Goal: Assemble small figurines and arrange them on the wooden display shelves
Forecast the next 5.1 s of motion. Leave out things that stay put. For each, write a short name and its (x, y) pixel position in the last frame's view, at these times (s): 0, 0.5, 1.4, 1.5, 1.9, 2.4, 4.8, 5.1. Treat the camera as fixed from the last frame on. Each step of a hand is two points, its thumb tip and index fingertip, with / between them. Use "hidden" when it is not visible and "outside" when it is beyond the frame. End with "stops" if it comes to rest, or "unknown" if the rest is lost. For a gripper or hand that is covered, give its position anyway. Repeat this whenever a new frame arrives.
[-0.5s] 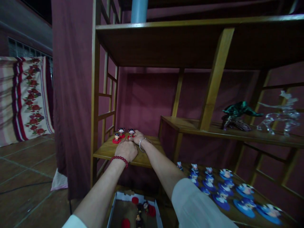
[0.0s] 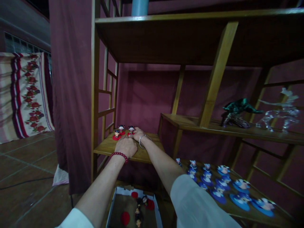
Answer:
left hand: (134, 143)/(132, 142) (133, 143)/(131, 144) (131, 157)/(131, 155) (133, 162)/(133, 155) (134, 181)/(133, 161) (140, 221)/(138, 209) unknown
right hand: (129, 137)/(132, 132) (132, 136)/(137, 129) (133, 151)/(132, 145) (134, 156)/(130, 149) (142, 193)/(132, 177) (143, 220)/(135, 209) unknown

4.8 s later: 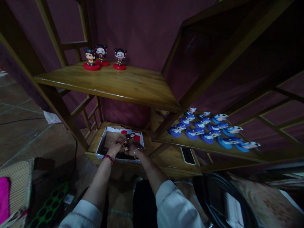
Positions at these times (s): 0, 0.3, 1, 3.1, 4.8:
black-haired figurine with hair buns: (132, 136) (132, 136) (133, 136) hidden (133, 151)

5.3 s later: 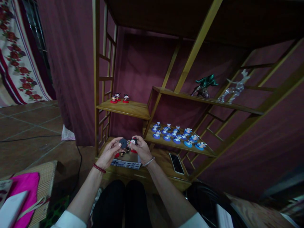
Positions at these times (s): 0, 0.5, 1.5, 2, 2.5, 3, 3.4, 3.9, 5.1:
round black figurine base: (123, 144) (123, 143) (126, 142) (127, 144) (125, 143) (127, 143) (129, 144) (130, 146) (126, 146)
left hand: (122, 145)/(123, 139) (122, 144)/(123, 138) (124, 143)/(126, 138) (125, 143)/(128, 139) (123, 142)/(126, 139) (125, 142)/(128, 140) (128, 143)/(129, 142) (128, 144)/(130, 146) (123, 143)/(127, 143)
right hand: (129, 145)/(133, 139) (129, 144)/(130, 136) (131, 144)/(131, 135) (132, 143)/(131, 138) (130, 143)/(128, 139) (131, 143)/(129, 140) (133, 144)/(131, 141) (133, 145)/(130, 143) (128, 144)/(127, 137)

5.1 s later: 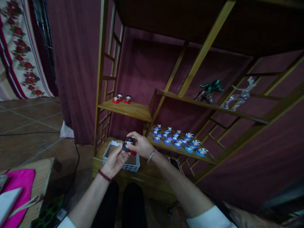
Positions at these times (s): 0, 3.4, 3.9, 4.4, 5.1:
black-haired figurine with hair buns: (130, 141) (125, 134) (125, 132) (127, 124) (137, 104)
round black figurine base: (126, 148) (124, 139) (125, 137) (126, 129) (136, 108)
right hand: (128, 146)/(127, 138) (122, 143)/(124, 137) (121, 140)/(124, 134) (123, 133)/(125, 125) (132, 111)/(135, 105)

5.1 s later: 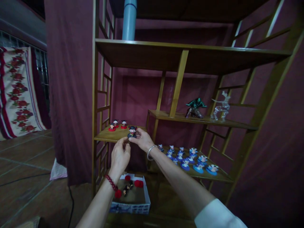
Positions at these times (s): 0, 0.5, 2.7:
black-haired figurine with hair buns: (133, 132) (133, 125) hidden
round black figurine base: (132, 136) (132, 129) hidden
left hand: (127, 145)/(128, 139) (132, 138)/(131, 135) (135, 134)/(132, 131)
right hand: (129, 139)/(131, 132) (130, 131)/(132, 127) unknown

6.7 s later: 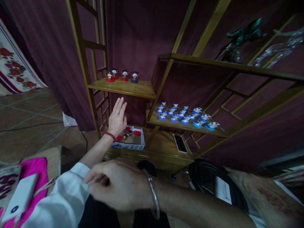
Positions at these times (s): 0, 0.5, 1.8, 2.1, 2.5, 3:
left hand: (124, 117)/(128, 103) (124, 139)/(123, 138) (123, 138)/(123, 139) unknown
right hand: (93, 189)/(85, 186) (132, 144)/(129, 143) (130, 140)/(125, 134) (127, 139)/(124, 137) (129, 137)/(126, 136) (126, 140)/(123, 139)

